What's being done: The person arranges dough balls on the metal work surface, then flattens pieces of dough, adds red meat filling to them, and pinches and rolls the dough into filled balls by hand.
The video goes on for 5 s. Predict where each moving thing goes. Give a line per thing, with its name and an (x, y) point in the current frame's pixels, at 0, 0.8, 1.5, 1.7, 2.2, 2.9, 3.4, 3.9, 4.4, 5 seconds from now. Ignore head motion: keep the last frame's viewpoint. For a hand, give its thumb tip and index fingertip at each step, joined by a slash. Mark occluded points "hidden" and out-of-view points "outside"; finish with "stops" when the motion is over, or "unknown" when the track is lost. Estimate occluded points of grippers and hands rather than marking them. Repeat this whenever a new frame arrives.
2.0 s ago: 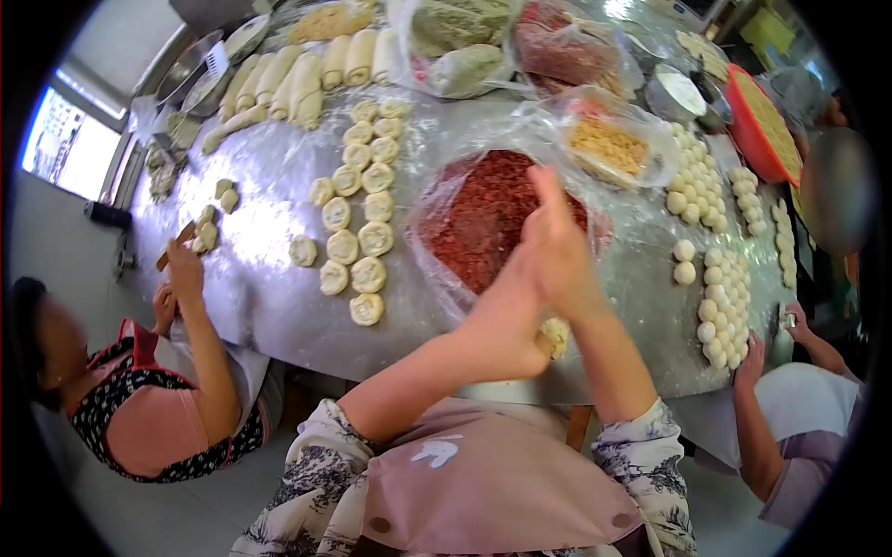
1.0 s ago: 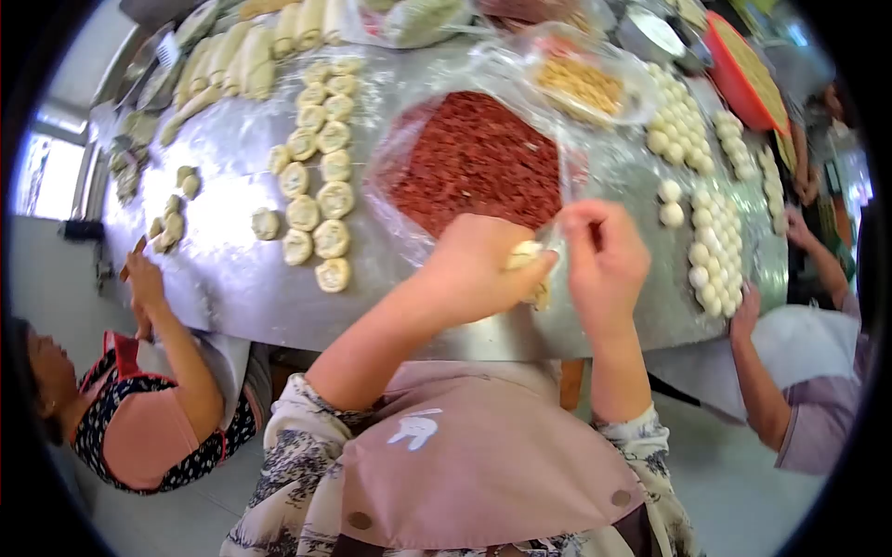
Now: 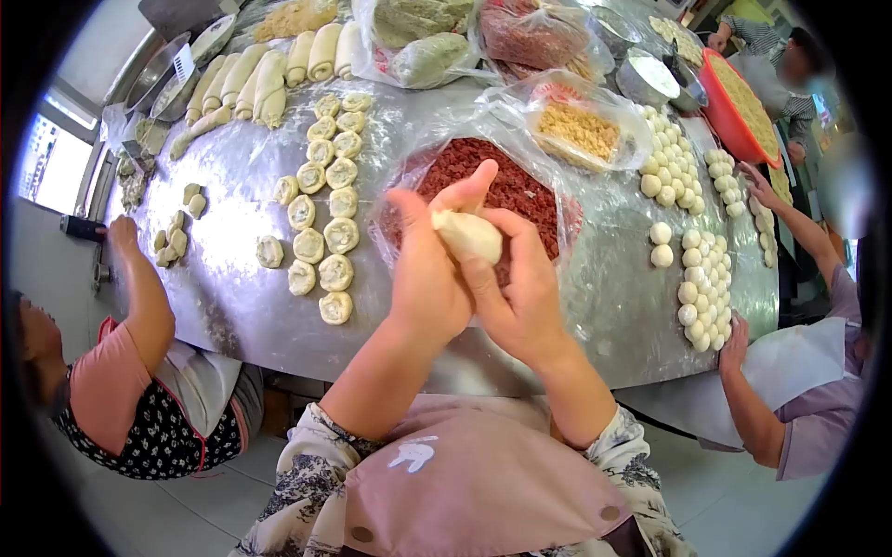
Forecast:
filled white dough ball: (470, 237) (671, 281) (666, 278) stops
round white dough piece: (301, 277) (301, 277) (301, 277) (301, 277) (301, 277) (368, 241) (470, 218) (469, 217) (458, 218) (485, 225)
left hand: (386, 190)/(468, 188) (377, 214)/(431, 188) (363, 249)/(392, 221) (266, 279)/(270, 264) (301, 289)/(279, 288) (356, 222)/(382, 200) (453, 185)/(483, 182) (476, 197)/(494, 190) (447, 194)/(472, 186) (463, 195)/(504, 187)
right hand: (467, 258)/(487, 217) (666, 269)/(668, 279) (654, 279)/(688, 267) (623, 308)/(648, 286) (514, 218)/(520, 186) (492, 235)/(496, 221) (484, 209)/(484, 185) (489, 221)/(485, 193) (467, 250)/(490, 174) (494, 241)/(485, 195)

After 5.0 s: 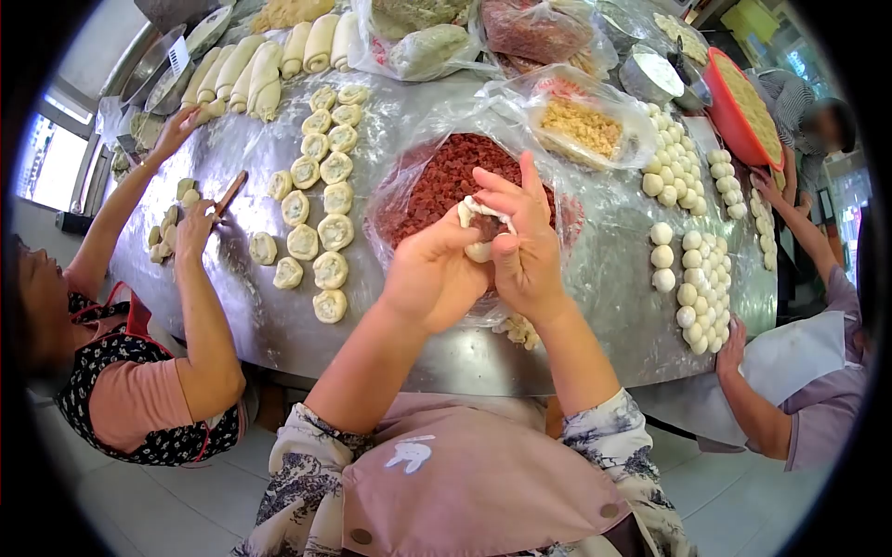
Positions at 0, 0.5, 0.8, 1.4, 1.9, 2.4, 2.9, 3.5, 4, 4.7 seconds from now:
round white dough piece: (482, 228) (488, 241) (482, 214) (496, 245) (498, 212) (458, 218) (466, 234) (477, 241) (545, 264) (662, 297)
left hand: (461, 197)/(504, 188) (471, 197)/(515, 193) (490, 208)/(516, 195) (471, 245)/(490, 164) (471, 190)/(516, 172) (360, 165)/(450, 171) (428, 181)/(493, 199) (411, 182)/(489, 202) (443, 224)/(507, 165) (445, 234)/(481, 215)
right hand: (492, 247)/(483, 197) (487, 238)/(481, 198) (511, 204)/(496, 185) (509, 192)/(481, 195) (523, 199)/(522, 127) (473, 223)/(468, 195) (517, 212)/(458, 236) (483, 230)/(462, 222) (555, 250)/(539, 252) (649, 292)/(670, 296)

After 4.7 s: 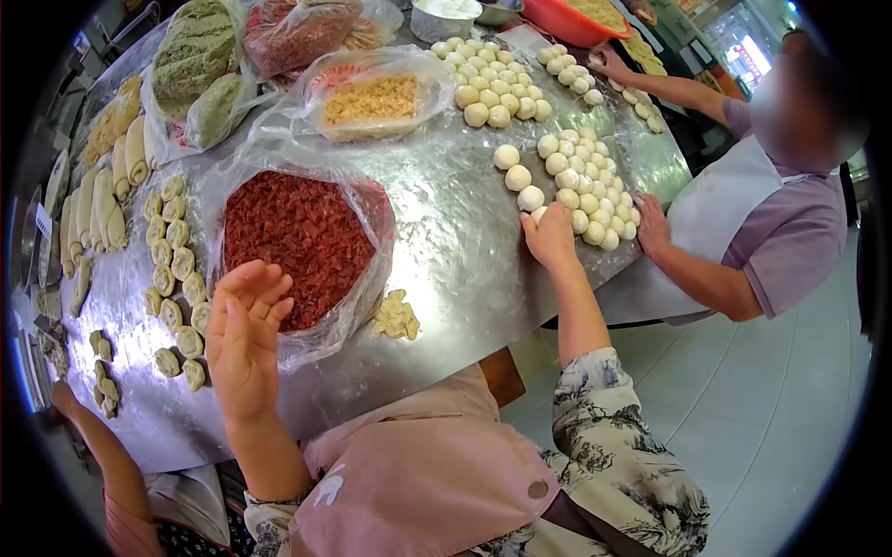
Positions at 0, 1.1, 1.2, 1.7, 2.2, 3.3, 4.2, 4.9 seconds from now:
round white dough piece: hidden (240, 385) (238, 393) (237, 301) (264, 260) (257, 260) hidden (270, 257)
left hand: (221, 299)/(253, 259) (245, 383)/(232, 389) (238, 389)/(229, 383) (230, 283)/(243, 266) (238, 237)/(268, 215) (239, 248)/(262, 229) (262, 241)/(281, 214) (243, 248)/(276, 213)
right hand: (523, 218)/(549, 211) (260, 273)/(251, 224) (261, 292)/(247, 241) (302, 238)/(297, 224) (272, 255)/(255, 231) (277, 299)/(264, 202) (246, 250)/(241, 239) (263, 252)/(258, 204)

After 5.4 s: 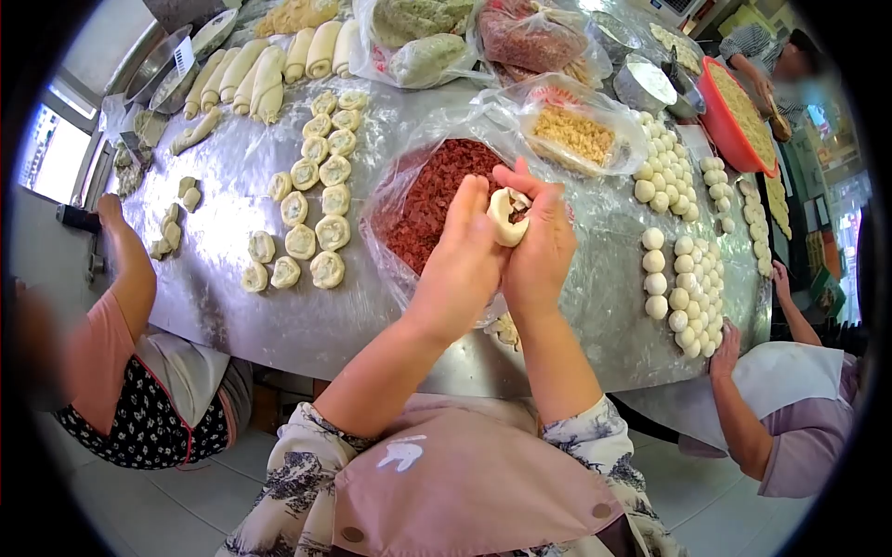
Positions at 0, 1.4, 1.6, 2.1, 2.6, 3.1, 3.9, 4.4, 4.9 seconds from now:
round white dough piece: (509, 217) (458, 226) (460, 244) (457, 252) (468, 242) (552, 279) (654, 329) stops
round white dough piece: (326, 269) (326, 269) (326, 269) (326, 269) (326, 269) (326, 269) (326, 269) (326, 269) (305, 294)
left hand: (473, 208)/(489, 179) (387, 180)/(466, 190) (385, 187)/(472, 180) (419, 188)/(488, 222) (421, 192)/(489, 208) (472, 225)/(511, 185) (442, 244)/(473, 221) (379, 311)/(389, 284) (310, 298)/(288, 293)
right hand: (550, 191)/(504, 176) (462, 248)/(465, 205) (487, 236)/(454, 223) (482, 214)/(439, 239) (496, 219)/(446, 224) (580, 267)/(558, 266) (641, 326)/(668, 322) (560, 257)/(572, 221) (437, 242)/(439, 204)

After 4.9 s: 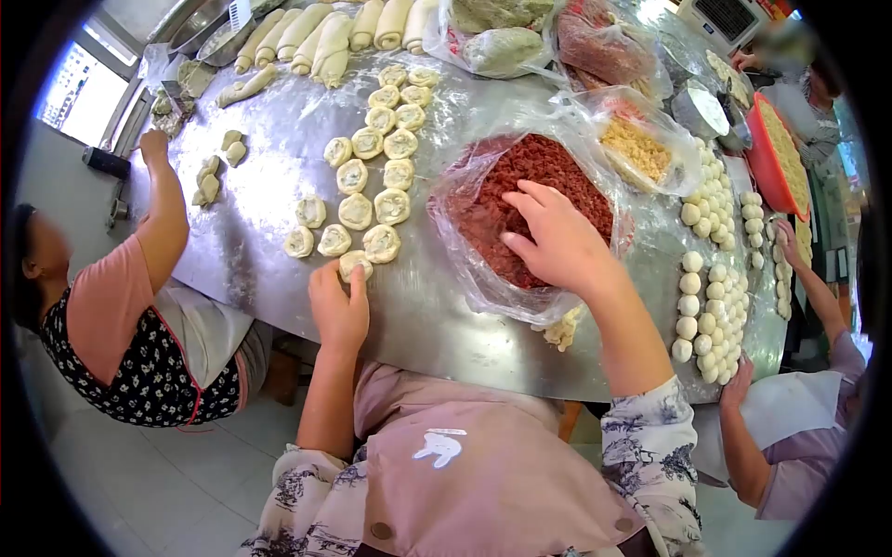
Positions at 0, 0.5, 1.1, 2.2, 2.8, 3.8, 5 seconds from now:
round white dough piece: (355, 266) (372, 255) (546, 217) (541, 213) (562, 221) hidden (549, 231)
left hand: (359, 271)/(335, 262) (363, 247)/(384, 225) (534, 171)/(570, 185) (537, 184)/(560, 184) (562, 196)/(594, 185) (571, 203)/(583, 180) (505, 160)/(545, 209)
right hand: (510, 232)/(514, 195) (532, 244)/(531, 214) (572, 212)/(574, 185) (530, 251)/(561, 171) (586, 200)/(570, 192) (586, 193)/(548, 184) (549, 246)/(570, 203)

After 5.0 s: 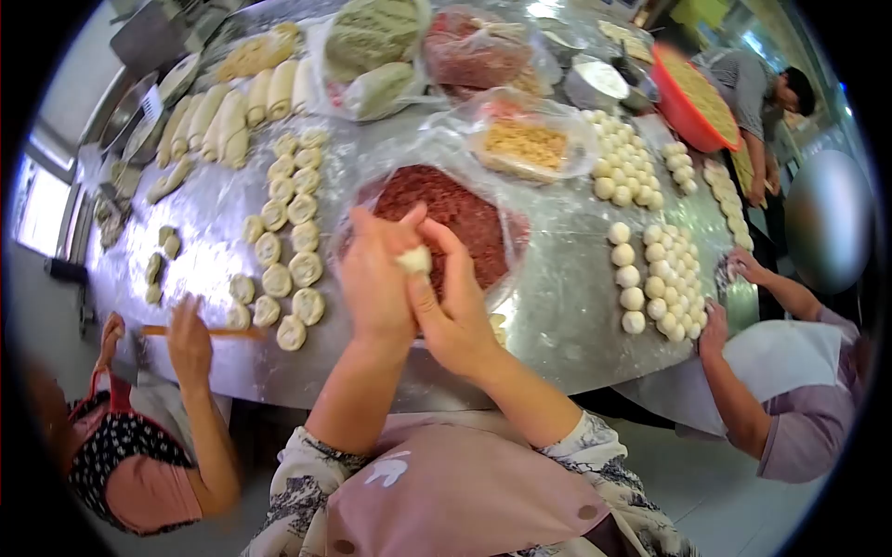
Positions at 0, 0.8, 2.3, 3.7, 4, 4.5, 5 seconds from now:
round white dough piece: (414, 260) (405, 270) (634, 338) hidden (637, 342) stops
round white dough piece: (291, 333) (291, 333) (291, 333) (291, 333) (300, 335) (324, 303) (415, 255)
left hand: (348, 212)/(400, 243) (387, 239)/(442, 249) (402, 282)/(426, 265) (285, 346)/(269, 346) (310, 338)/(293, 344) (304, 290)/(323, 268) (404, 242)/(414, 229)
right hand: (409, 276)/(430, 227) (426, 259)/(408, 261) (620, 335)/(640, 331) (597, 287)/(609, 262) (427, 238)/(440, 209) (450, 236)/(448, 228) (450, 252)/(451, 244)

